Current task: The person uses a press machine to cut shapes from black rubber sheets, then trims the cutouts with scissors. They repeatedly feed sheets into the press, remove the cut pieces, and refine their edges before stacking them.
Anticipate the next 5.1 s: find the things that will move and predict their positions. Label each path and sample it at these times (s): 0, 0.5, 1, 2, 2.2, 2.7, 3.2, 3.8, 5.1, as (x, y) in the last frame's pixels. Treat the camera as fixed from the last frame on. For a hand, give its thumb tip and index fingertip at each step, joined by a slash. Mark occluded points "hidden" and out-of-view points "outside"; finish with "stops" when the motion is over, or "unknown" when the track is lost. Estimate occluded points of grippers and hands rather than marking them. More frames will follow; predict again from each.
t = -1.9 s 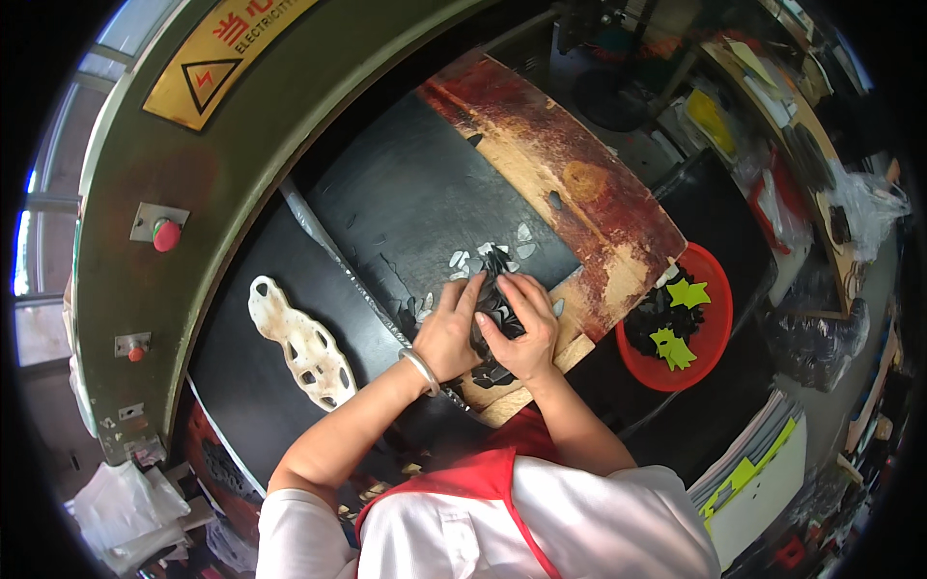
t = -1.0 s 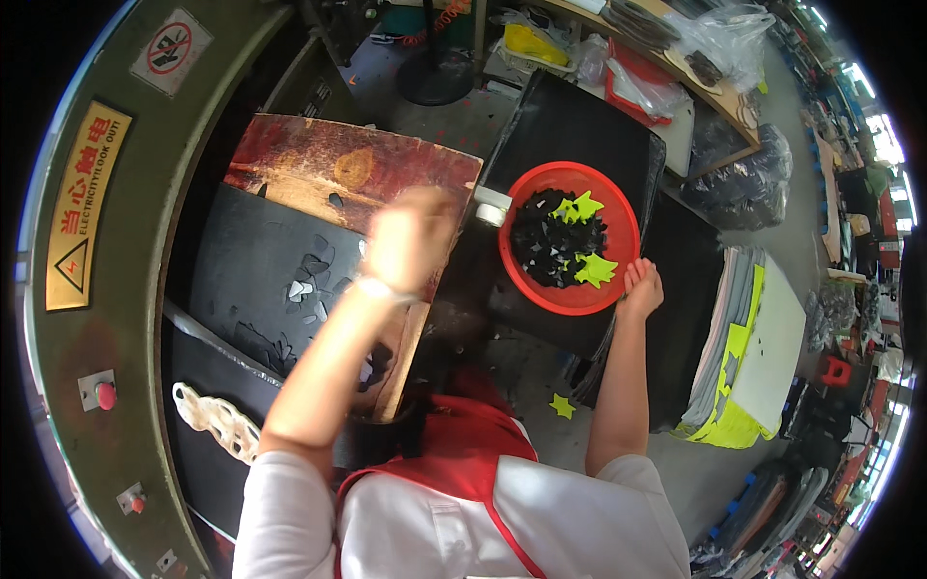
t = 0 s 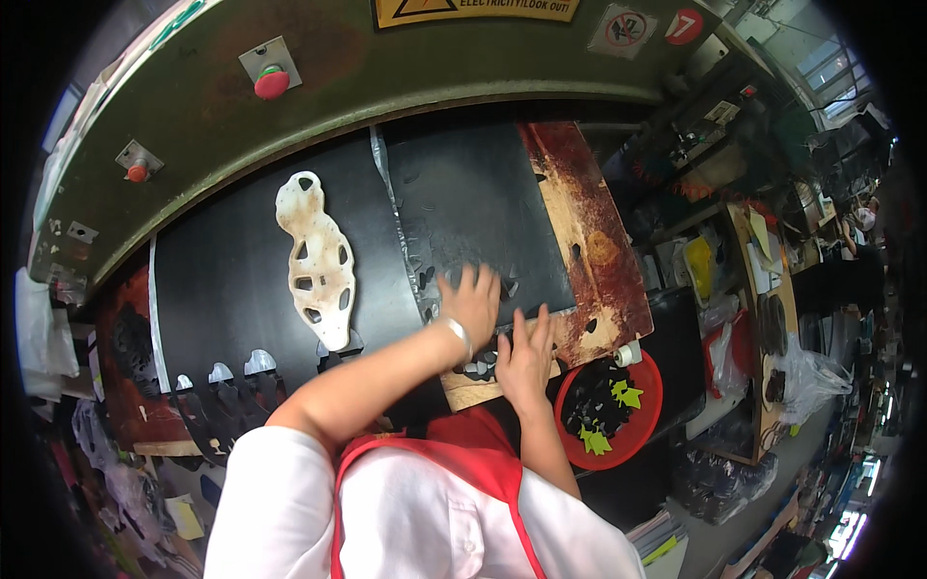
cream sole-shaped cutting die: (317, 261) (317, 261) (317, 261) (317, 261) (317, 261) (314, 250) (185, 294) (159, 260) (159, 260)
large black rubber sheet: (261, 282) (261, 282) (261, 282) (261, 282) (261, 282) (261, 282) (261, 282) (261, 282) (263, 240)
worn red wooden sliding board with cutting mat: (369, 261) (369, 261) (369, 261) (369, 261) (369, 261) (369, 261) (369, 261) (369, 261) (235, 277)
handful of black rubber scraps: (478, 311) (482, 333) (487, 344) (614, 400) hidden hidden hidden hidden hidden
left hand: (484, 312)/(491, 276) (454, 338)/(451, 306) (477, 355)/(481, 317) (586, 426)/(601, 421) (475, 369)/(487, 361) (195, 358)/(178, 350) (185, 342)/(177, 343) (175, 313)/(171, 305) (178, 342)/(183, 352)
right hand: (503, 337)/(519, 313) (503, 334)/(521, 311) (488, 343)/(509, 319) (650, 428)/(652, 420) (585, 373)/(589, 363) (354, 326)/(351, 250) (228, 354)/(244, 279) (208, 287)/(214, 225) (357, 176)/(375, 155)

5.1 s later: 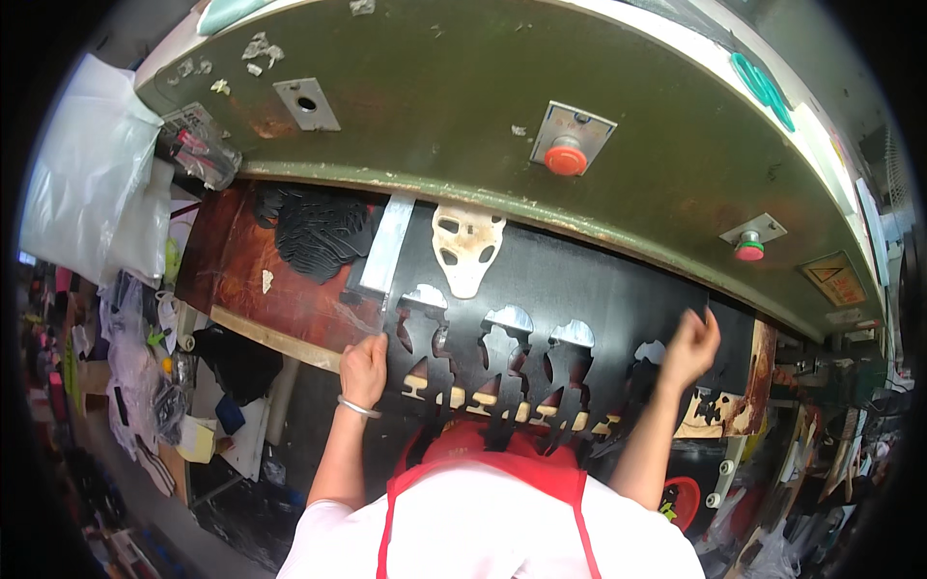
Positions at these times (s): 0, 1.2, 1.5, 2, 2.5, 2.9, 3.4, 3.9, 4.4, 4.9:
cream sole-shaped cutting die: (466, 239) (704, 483) (689, 493) (676, 478) (521, 315) (541, 272) (541, 272) (541, 272) (541, 272) (517, 338)
large black rubber sheet: (550, 289) (542, 348) (542, 348) (542, 348) (542, 348) (557, 317) (544, 292) (545, 293) (553, 315) (556, 371)
worn red wooden sliding board with cutting mat: (485, 297) (495, 356) (495, 356) (495, 356) (484, 336) (486, 322) (503, 305) (502, 302) (499, 324) (503, 349)
left hand: (378, 330)/(376, 342) (385, 336)/(380, 321) (449, 226)/(439, 212) (370, 229)/(375, 254) (352, 415)/(352, 414) (386, 370)/(379, 361) (397, 276)/(391, 270) (393, 267)/(388, 278) (361, 333)/(361, 333) (514, 260)/(505, 232)
right hand: (686, 318)/(704, 312) (703, 519)/(700, 479) (689, 527)/(686, 483) (645, 531)/(681, 472) (500, 376)/(537, 326) (524, 392)/(535, 369) (727, 234)/(777, 257) (703, 333)/(699, 339) (689, 353)/(703, 346) (487, 405)/(537, 360)

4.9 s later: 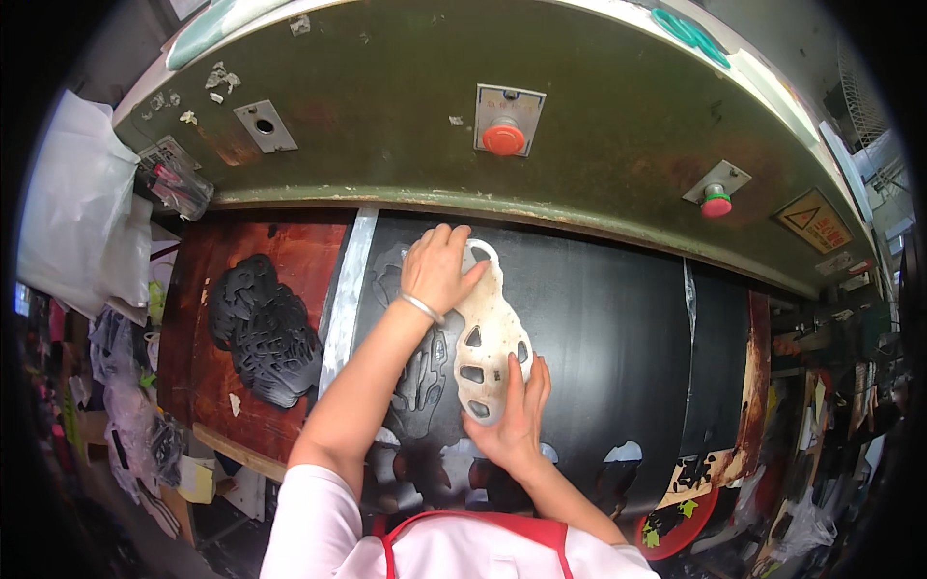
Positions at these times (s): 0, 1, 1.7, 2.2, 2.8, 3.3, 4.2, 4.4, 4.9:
cream sole-shaped cutting die: (490, 333) (703, 412) (701, 457) (571, 323) (574, 271) (574, 271) (574, 271) (566, 290) (598, 347)
large black rubber sheet: (543, 333) (543, 333) (543, 333) (543, 333) (522, 325) (498, 310) (511, 325) (505, 343) (533, 353)
worn red wooden sliding board with cutting mat: (471, 347) (471, 347) (471, 347) (471, 347) (485, 338) (479, 333) (488, 334) (484, 347) (502, 359)
ring-shaped black rubber cutout: hidden (551, 319) (534, 292) (466, 265) hidden hidden hidden hidden hidden
left hand: (480, 258)/(466, 232) (309, 378)/(315, 380) (527, 285)/(517, 285) (373, 313)/(370, 309) (354, 372)/(351, 372) (352, 287)/(350, 290) (345, 357)/(345, 365) (318, 355)/(308, 342) (547, 326)/(536, 314)
right hand: (472, 409)/(515, 354) (677, 480)/(711, 437) (673, 520)/(685, 469) (551, 397)/(586, 362) (583, 313)/(633, 284) (667, 215)/(734, 226) (654, 342)/(691, 324) (544, 355)/(586, 287) (605, 410)/(622, 341)

